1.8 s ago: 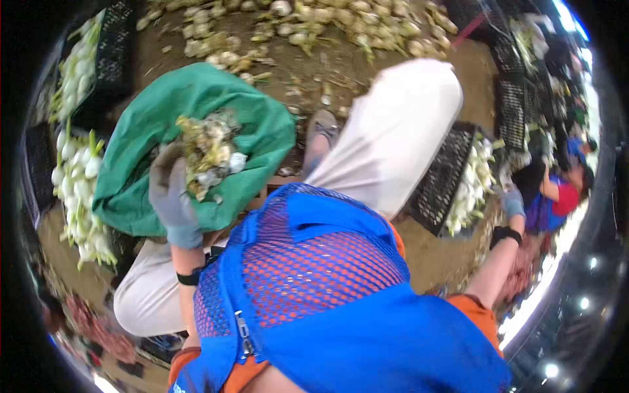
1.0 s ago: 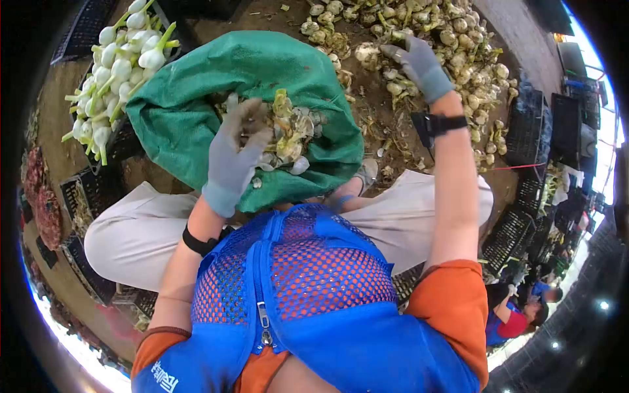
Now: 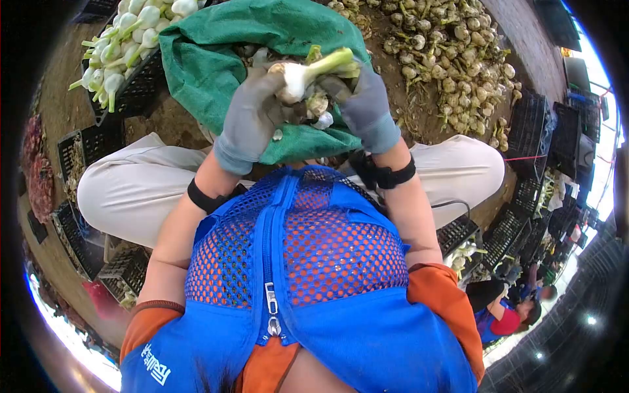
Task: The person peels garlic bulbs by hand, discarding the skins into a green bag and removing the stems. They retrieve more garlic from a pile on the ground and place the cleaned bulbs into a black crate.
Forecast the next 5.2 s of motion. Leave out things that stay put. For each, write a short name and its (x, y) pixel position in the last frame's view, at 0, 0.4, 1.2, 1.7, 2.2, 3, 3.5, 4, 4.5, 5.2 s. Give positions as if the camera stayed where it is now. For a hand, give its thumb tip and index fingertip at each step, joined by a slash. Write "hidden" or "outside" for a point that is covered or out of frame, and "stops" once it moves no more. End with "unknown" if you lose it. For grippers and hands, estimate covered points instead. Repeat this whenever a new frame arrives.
garlic bulb with green stem: (298, 79) (314, 75) (291, 79) (297, 81) (302, 82) (286, 68) (344, 81) (471, 282) hidden hidden
garlic bulb with green stem: hidden hidden hidden hidden hidden hidden hidden hidden (444, 70) (413, 68)
left hand: (282, 72)/(298, 65) (292, 79)/(284, 72) (278, 86)/(282, 74) (282, 90)/(286, 74) (281, 91)/(286, 74) (252, 80)/(264, 62) (298, 83)/(310, 50) (314, 77)/(316, 78) (335, 82)/(337, 76) (385, 116)/(361, 48)
right hand: (321, 79)/(320, 66) (327, 82)/(330, 66) (313, 74)/(317, 60) (319, 71)/(315, 52) (321, 72)/(321, 60) (335, 65)/(332, 50) (393, 64)/(350, 54) (485, 270)/(484, 268) (450, 75)/(452, 68) (436, 57)/(421, 57)

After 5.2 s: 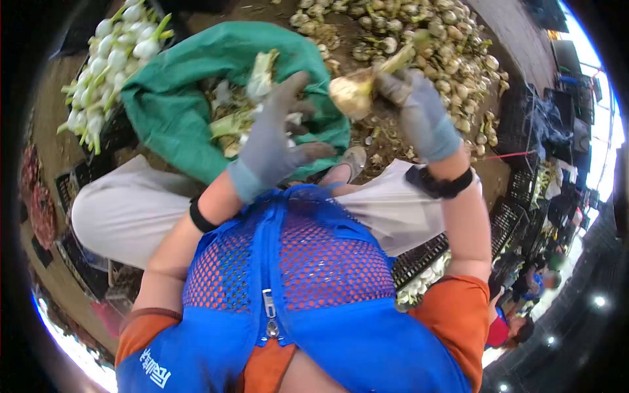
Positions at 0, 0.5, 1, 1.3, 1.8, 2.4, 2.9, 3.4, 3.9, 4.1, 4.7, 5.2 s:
garlic bulb with green stem: (356, 92) (264, 122) (241, 122) (258, 121) (235, 121) (237, 126) (244, 126) (238, 121) (251, 126) (252, 124) (244, 116) (256, 110)
left hand: (328, 149)/(300, 80) (278, 142)/(258, 95) (221, 104)/(255, 104) (248, 121)/(255, 106) (223, 117)/(229, 112) (230, 126)/(230, 120) (229, 129)/(233, 120) (226, 139)/(231, 125) (232, 156)/(247, 151) (231, 154)/(246, 149) (224, 143)/(235, 138) (231, 137)/(238, 103)
right hand: (382, 74)/(370, 74) (285, 106)/(274, 97) (279, 115)/(275, 98) (288, 115)/(280, 105) (282, 103)/(291, 85) (260, 111)/(261, 103) (277, 94)/(282, 87) (289, 90)/(286, 84) (261, 100)/(266, 95) (268, 101)/(269, 96) (284, 103)/(281, 91) (280, 109)/(282, 82)

